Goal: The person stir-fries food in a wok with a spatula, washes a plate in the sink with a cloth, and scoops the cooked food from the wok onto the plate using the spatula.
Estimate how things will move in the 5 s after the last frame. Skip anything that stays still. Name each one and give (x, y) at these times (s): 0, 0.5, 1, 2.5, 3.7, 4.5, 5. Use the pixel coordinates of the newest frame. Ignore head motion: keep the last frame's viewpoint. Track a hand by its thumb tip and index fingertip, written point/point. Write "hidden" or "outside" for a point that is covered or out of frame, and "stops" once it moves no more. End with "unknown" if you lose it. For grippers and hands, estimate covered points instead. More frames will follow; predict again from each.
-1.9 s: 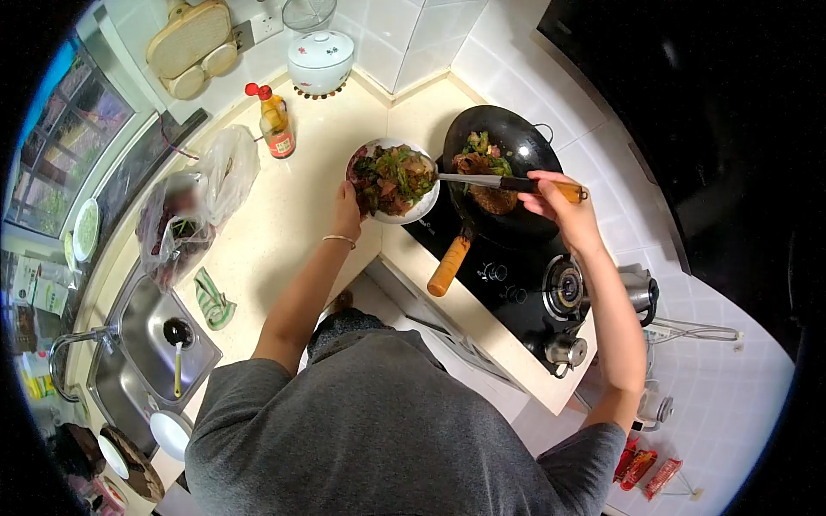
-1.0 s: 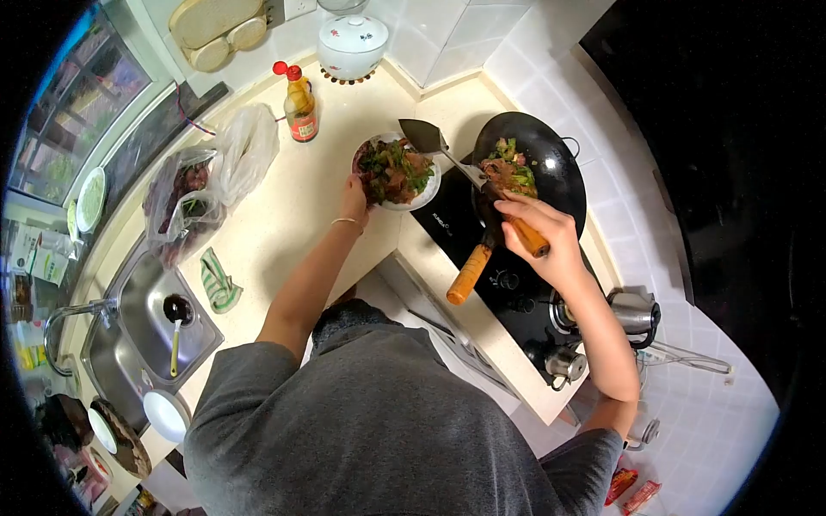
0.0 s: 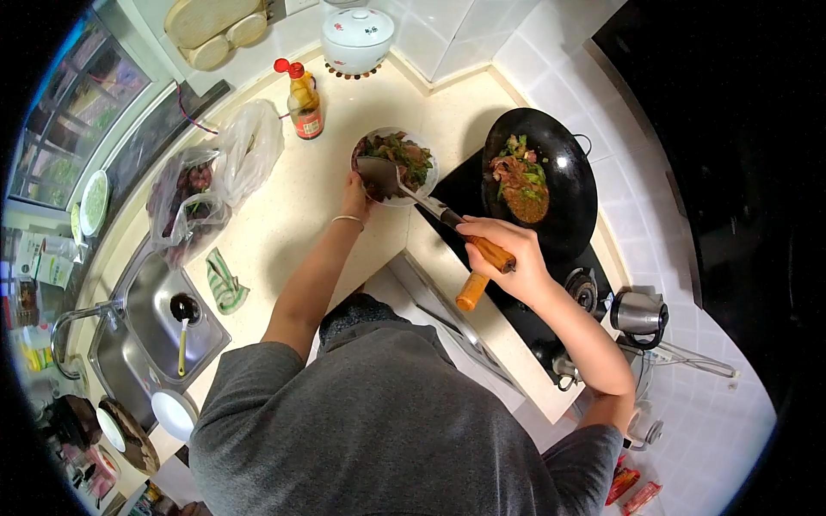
black wok with wooden handle: (538, 183) (538, 183) (538, 183) (541, 195) (494, 169) (476, 160) (473, 157)
metal spatula with wooden handle: (431, 206) (466, 194) (607, 211) (636, 211) (482, 124) (415, 111) (396, 108)
left hand: (355, 170)/(364, 168) (355, 170)/(361, 167) (353, 155)/(362, 163) (484, 309)/(470, 313) (448, 322)/(442, 324) (435, 310)/(426, 318) (433, 307)/(427, 313)
right hand: (473, 251)/(467, 231) (509, 237)/(507, 219) (658, 265)/(647, 253) (672, 178)/(668, 183) (487, 74)/(503, 76) (400, 80)/(420, 75) (384, 76)/(404, 73)

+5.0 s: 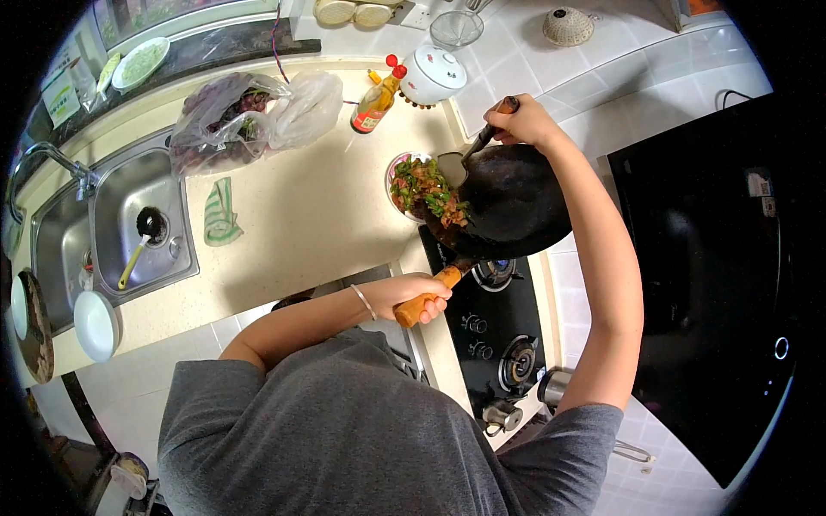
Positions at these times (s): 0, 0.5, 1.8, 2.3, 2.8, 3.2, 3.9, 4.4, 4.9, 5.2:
black wok with wooden handle: (498, 203) (510, 203) (500, 196) (511, 196) (515, 200) stops
metal spatula with wooden handle: (479, 141) (529, 156) (491, 140) (535, 177) (512, 151) (521, 164) (514, 151) (516, 162) (518, 159) (552, 159)
right hand: (487, 116)/(495, 121) (539, 113)/(545, 122) (507, 99)/(511, 110) (557, 126)/(561, 143) (541, 111)/(543, 123) (551, 132)/(552, 142) (551, 123)/(551, 130) (553, 134)/(551, 143) (554, 130)/(554, 139) (568, 129)/(573, 134)

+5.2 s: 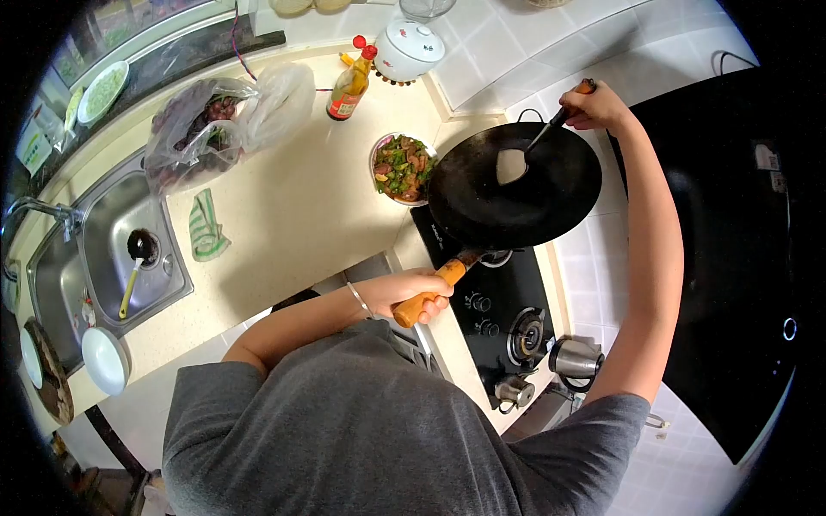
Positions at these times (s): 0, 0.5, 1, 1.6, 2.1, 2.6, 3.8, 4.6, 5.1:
black wok with wooden handle: (514, 186) (513, 188) (513, 202) (516, 211) (515, 211) (518, 200) (553, 237) (557, 245) (547, 245)
metal spatula with wooden handle: (545, 132) (503, 119) (438, 137) (428, 150) (432, 151) (420, 164) (584, 296) (554, 290) (540, 291)
left hand: (452, 291)/(444, 297) (452, 291)/(441, 298) (450, 305)/(441, 310) (451, 313)/(441, 318) (448, 312)/(441, 315) (447, 307)/(439, 311) (482, 282)/(471, 279) (487, 290)/(476, 289) (488, 278)/(477, 284)
right hand: (560, 98)/(565, 103) (529, 91)/(530, 96) (464, 110)/(464, 111) (451, 136)/(446, 131) (459, 141)/(449, 133) (439, 151)/(429, 146) (592, 324)/(587, 318) (545, 311)/(541, 304) (520, 313)/(520, 308)

